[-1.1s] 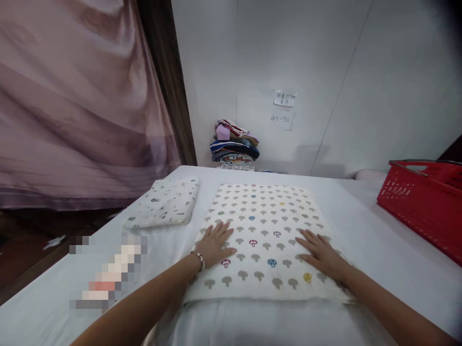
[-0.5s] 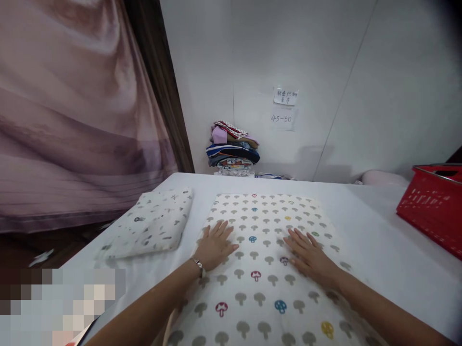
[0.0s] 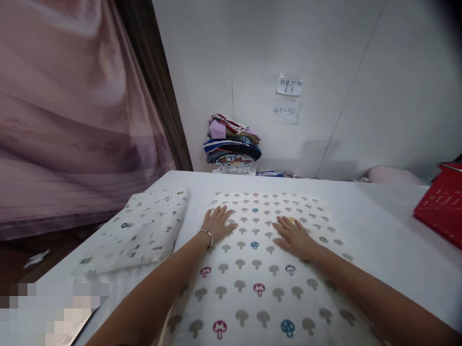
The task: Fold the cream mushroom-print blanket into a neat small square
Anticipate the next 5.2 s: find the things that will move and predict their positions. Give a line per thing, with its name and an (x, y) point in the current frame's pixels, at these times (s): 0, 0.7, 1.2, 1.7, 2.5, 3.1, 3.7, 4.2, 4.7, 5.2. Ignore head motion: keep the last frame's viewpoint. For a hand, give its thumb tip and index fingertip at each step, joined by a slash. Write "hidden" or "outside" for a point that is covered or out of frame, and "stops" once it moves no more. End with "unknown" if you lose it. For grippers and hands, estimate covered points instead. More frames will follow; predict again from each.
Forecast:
cream mushroom-print blanket: (272, 259) (271, 255) (270, 251) (273, 249) (283, 271) (282, 273) (281, 266) stops
left hand: (236, 224)/(231, 211) (239, 205)/(232, 196) (239, 199)/(233, 191) (230, 242)/(229, 224) outside/(237, 320) outside outside outside outside outside/(259, 344)
right hand: (277, 240)/(273, 224) (264, 204)/(267, 197) (266, 199)/(269, 192) (312, 236)/(312, 222) outside/(306, 334) outside outside outside outside outside

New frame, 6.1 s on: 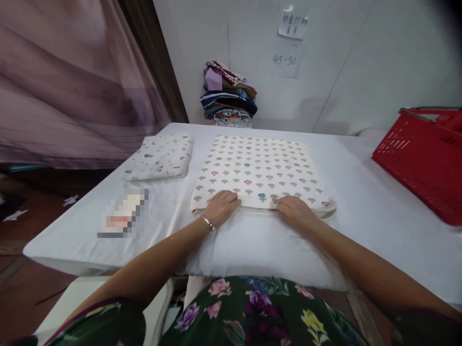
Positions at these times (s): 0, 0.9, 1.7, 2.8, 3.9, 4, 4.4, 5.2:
left hand: (236, 202)/(239, 203) (239, 210)/(240, 208) (239, 211)/(240, 211) (236, 209)/(237, 211) (242, 219)/(238, 215) (240, 218)/(238, 215) (237, 214)/(236, 212) (193, 214)/(197, 205)
right hand: (283, 207)/(278, 210) (280, 211)/(277, 216) (278, 215)/(276, 216) (273, 216)/(267, 208) (261, 214)/(249, 212) (261, 214)/(249, 211) (252, 212)/(243, 207) (250, 212)/(242, 208)

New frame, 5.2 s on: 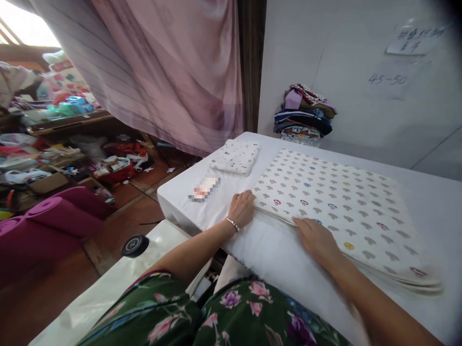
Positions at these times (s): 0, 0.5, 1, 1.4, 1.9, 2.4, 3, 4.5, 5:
left hand: (250, 207)/(254, 201) (243, 204)/(248, 202) (251, 205)/(258, 197) (270, 218)/(278, 211) (271, 218)/(277, 212) (279, 218)/(285, 217) (301, 210)/(307, 203) (326, 173)/(323, 169) (343, 178)/(342, 173)
right hand: (302, 229)/(294, 221) (298, 229)/(290, 223) (346, 254)/(334, 242) (444, 266)/(438, 275) (434, 273)/(432, 274) (429, 276)/(429, 273) (429, 277)/(436, 271) unknown

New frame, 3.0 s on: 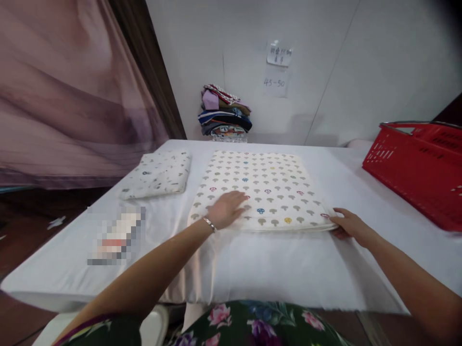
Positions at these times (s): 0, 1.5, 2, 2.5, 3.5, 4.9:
left hand: (244, 210)/(248, 200) (256, 166)/(253, 163) (269, 166)/(268, 162) (230, 166)/(226, 161) (228, 170)/(224, 163) (223, 166)/(220, 161)

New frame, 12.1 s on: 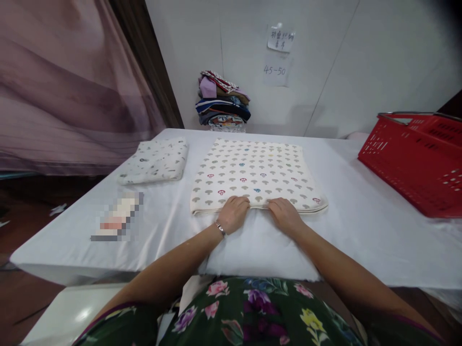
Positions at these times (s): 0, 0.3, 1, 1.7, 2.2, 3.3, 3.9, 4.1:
left hand: (247, 207)/(250, 209) (248, 211)/(249, 211) (244, 210)/(248, 207) (190, 217)/(190, 211) (189, 214)/(192, 208) (189, 212)/(186, 208) (180, 219)/(182, 213) (180, 217)/(183, 211)
right hand: (272, 209)/(266, 209) (273, 210)/(265, 205) (264, 211)/(257, 204) (255, 209)/(250, 207) (254, 211)/(249, 208) (251, 215)/(246, 213) (250, 217)/(245, 216) (250, 218)/(245, 219)

